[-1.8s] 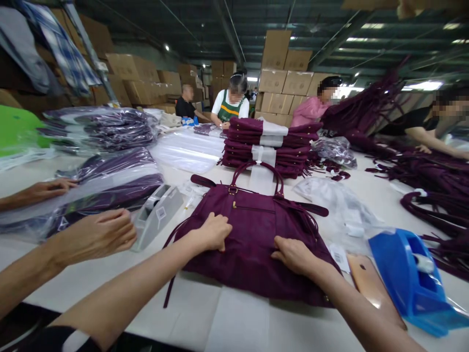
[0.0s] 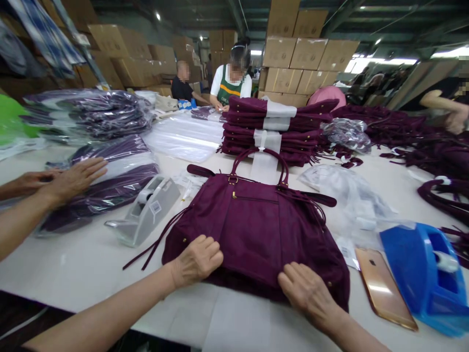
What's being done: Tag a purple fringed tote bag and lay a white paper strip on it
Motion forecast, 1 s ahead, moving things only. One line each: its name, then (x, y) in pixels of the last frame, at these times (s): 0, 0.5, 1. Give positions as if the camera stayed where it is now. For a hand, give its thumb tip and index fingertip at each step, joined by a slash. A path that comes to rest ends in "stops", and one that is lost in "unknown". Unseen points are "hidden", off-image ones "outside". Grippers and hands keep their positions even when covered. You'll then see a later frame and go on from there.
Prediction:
left hand: (225, 257)/(220, 260) (194, 250)/(199, 248) (189, 258)/(206, 249)
right hand: (281, 276)/(284, 286) (319, 287)/(286, 272) (327, 294)/(289, 281)

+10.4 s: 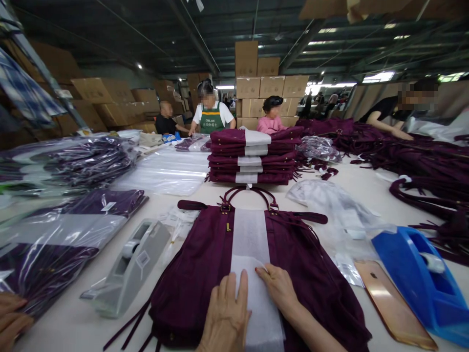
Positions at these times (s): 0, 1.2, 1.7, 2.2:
white paper strip: (251, 269) hidden hidden (248, 257)
piece of clear tape: hidden (461, 293) outside outside
right hand: (258, 266)/(263, 281) (459, 285)/(468, 299) outside outside

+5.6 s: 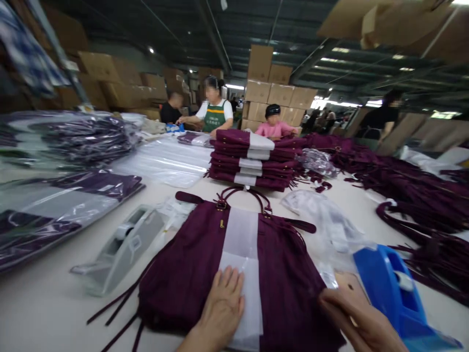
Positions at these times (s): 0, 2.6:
purple fringed tote bag: (236, 274) (232, 248)
white paper strip: (240, 264) (221, 264)
left hand: (237, 294)/(242, 274) (181, 290)/(177, 294)
right hand: (307, 299)/(302, 300) (210, 279)/(207, 274)

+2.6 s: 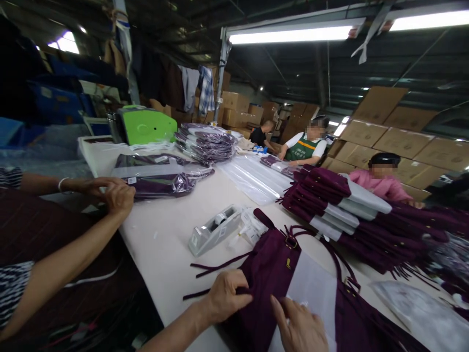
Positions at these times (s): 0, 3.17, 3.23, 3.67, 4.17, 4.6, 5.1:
purple fringed tote bag: (308, 298) (302, 322) (300, 322) (289, 310) (288, 306) (287, 307) (292, 311)
right hand: (275, 311)/(271, 302) (242, 285)/(251, 271) (241, 285)/(250, 272) (266, 351)/(243, 344) (279, 345)/outside outside (258, 347)/outside

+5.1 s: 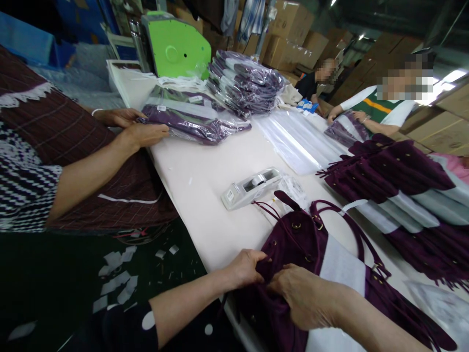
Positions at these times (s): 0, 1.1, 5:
purple fringed tote bag: (330, 288) (339, 307) (383, 328)
left hand: (262, 286)/(273, 269) (267, 284)/(270, 254) outside
right hand: (292, 308)/(275, 306) (264, 276)/(263, 269) outside

